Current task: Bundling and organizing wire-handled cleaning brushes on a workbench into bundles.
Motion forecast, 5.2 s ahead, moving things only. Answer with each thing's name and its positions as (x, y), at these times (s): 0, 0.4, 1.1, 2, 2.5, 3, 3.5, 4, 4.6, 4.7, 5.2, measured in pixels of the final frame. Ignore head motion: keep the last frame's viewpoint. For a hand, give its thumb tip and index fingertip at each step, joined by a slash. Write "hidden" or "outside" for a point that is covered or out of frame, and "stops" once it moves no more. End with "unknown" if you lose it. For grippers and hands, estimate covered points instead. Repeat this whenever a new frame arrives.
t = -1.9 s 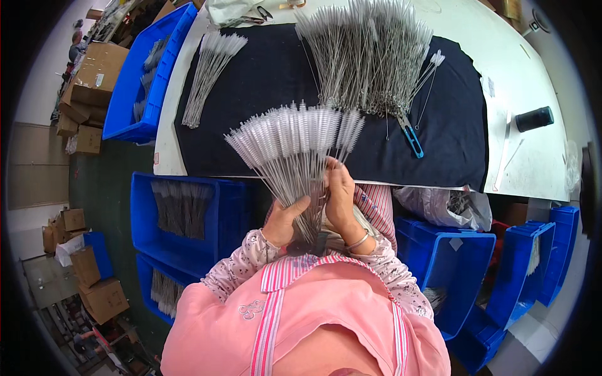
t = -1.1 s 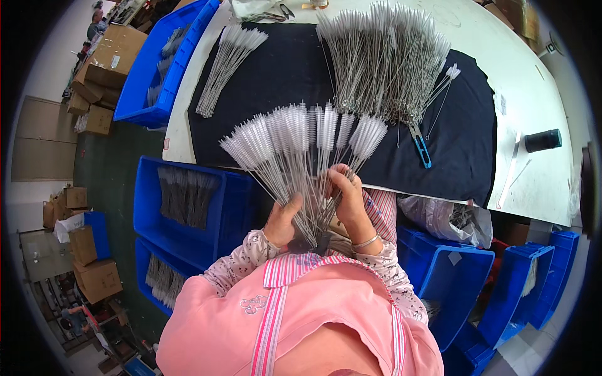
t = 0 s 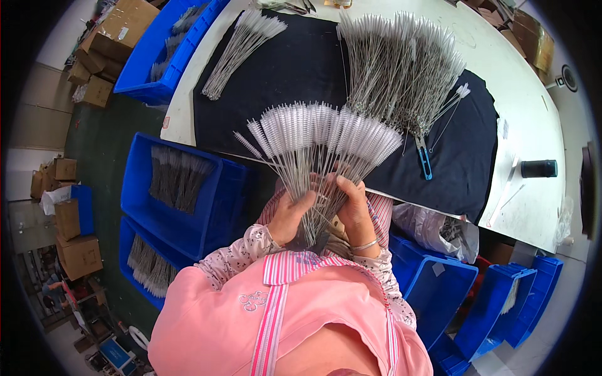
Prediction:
large bundle of white-bristled wire brushes: (318, 162) (326, 157) (322, 163) (321, 164) (315, 167) (320, 169) (324, 166) (241, 25) (246, 39) stops
small bundle of white-bristled wire brushes: (237, 52) (237, 52) (237, 52) (237, 52) (237, 52) (237, 52) (237, 52) (237, 52) (237, 52) (237, 52) (239, 34)
left hand: (312, 195)/(317, 182) (318, 204)/(321, 172) (313, 197)/(312, 190) (321, 197)/(323, 175) (303, 202)/(310, 179) (320, 222)/(336, 203) (322, 225)/(332, 217) (233, 59)/(222, 54) (244, 64)/(223, 49) (242, 63)/(225, 50) (237, 62)/(226, 46)
right hand: (341, 178)/(334, 170) (334, 171)/(327, 159) (340, 175)/(336, 164) (336, 172)/(329, 165) (364, 171)/(331, 163) (321, 196)/(311, 174) (329, 204)/(302, 180) (353, 159)/(337, 148) (348, 165)/(342, 155) (348, 166)/(343, 156) (336, 168)/(333, 160)

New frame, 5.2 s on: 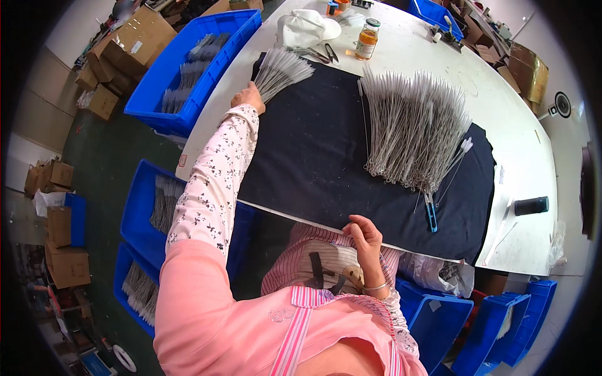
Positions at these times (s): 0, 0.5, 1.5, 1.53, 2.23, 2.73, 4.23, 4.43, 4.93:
large bundle of white-bristled wire brushes: (271, 82) (264, 83) (241, 77) (239, 76) (243, 133) (285, 131) (216, 222) (209, 228) (207, 220)
small bundle of white-bristled wire brushes: (274, 85) (261, 78) (242, 57) (238, 56) (178, 204) (240, 194) (205, 217) (198, 222) (203, 217)
left hand: (258, 106)/(247, 86) (255, 108)/(245, 93) (235, 112)/(220, 84) (234, 115)/(218, 87) (285, 160)/(273, 148) (317, 169)/(303, 163) (235, 233)/(217, 216) (227, 235)/(210, 218) (228, 235)/(208, 215)
right hand: (355, 224)/(351, 216) (292, 107)/(278, 115) (241, 86)/(224, 93) (238, 89)/(221, 97) (274, 216)/(277, 159) (323, 218)/(343, 183) (228, 187)/(212, 168) (225, 192)/(207, 173) (216, 194)/(204, 172)

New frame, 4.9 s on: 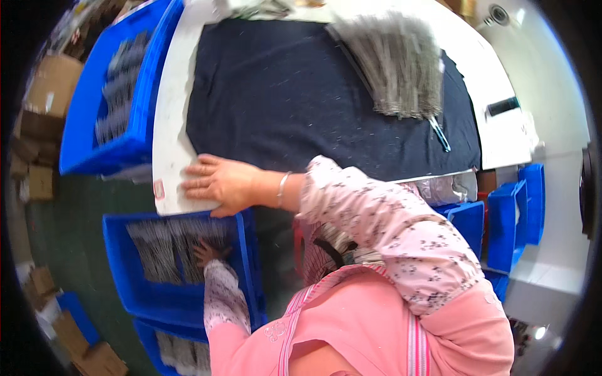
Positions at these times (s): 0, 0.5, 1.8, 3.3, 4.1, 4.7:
large bundle of white-bristled wire brushes: (199, 246) (225, 269) stops
bundle of white-bristled wire brushes: hidden hidden (351, 55) (367, 35) outside outside
few loose wire brushes: hidden hidden hidden hidden (363, 43) (385, 42)
left hand: (231, 249)/(199, 239) (144, 220)/(126, 228) (362, 68)/(358, 69) (378, 47)/(372, 46) (360, 14)/(351, 8) (400, 7)/outside
right hand: (215, 214)/(187, 195) (205, 216)/(184, 198) (397, 84)/(396, 68) (377, 82)/(371, 60) (365, 89)/(357, 67) (382, 48)/(404, 35)

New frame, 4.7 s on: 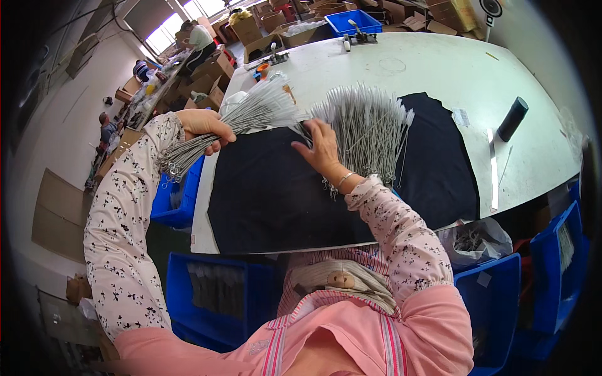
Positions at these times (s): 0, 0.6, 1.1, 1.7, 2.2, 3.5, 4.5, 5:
bundle of white-bristled wire brushes: (230, 126) (149, 158) (173, 171) (231, 211) (242, 173) (245, 183) (266, 211) (288, 242)
few loose wire brushes: (305, 132) (298, 121) (360, 98) hidden hidden hidden hidden hidden
left hand: (231, 138)/(226, 137) (154, 184)/(155, 173) (178, 203)/(181, 183) (237, 234)/(239, 225) (210, 186)/(217, 173) (249, 155)/(244, 147) (302, 275)/(298, 274) (291, 275)/(272, 242)
right hand: (298, 139)/(309, 121) (298, 126)/(299, 125) (345, 104)/(346, 107) (235, 217)/(212, 205) (239, 193)/(239, 185) (213, 157)/(211, 152) (263, 219)/(260, 224) (284, 270)/(279, 256)

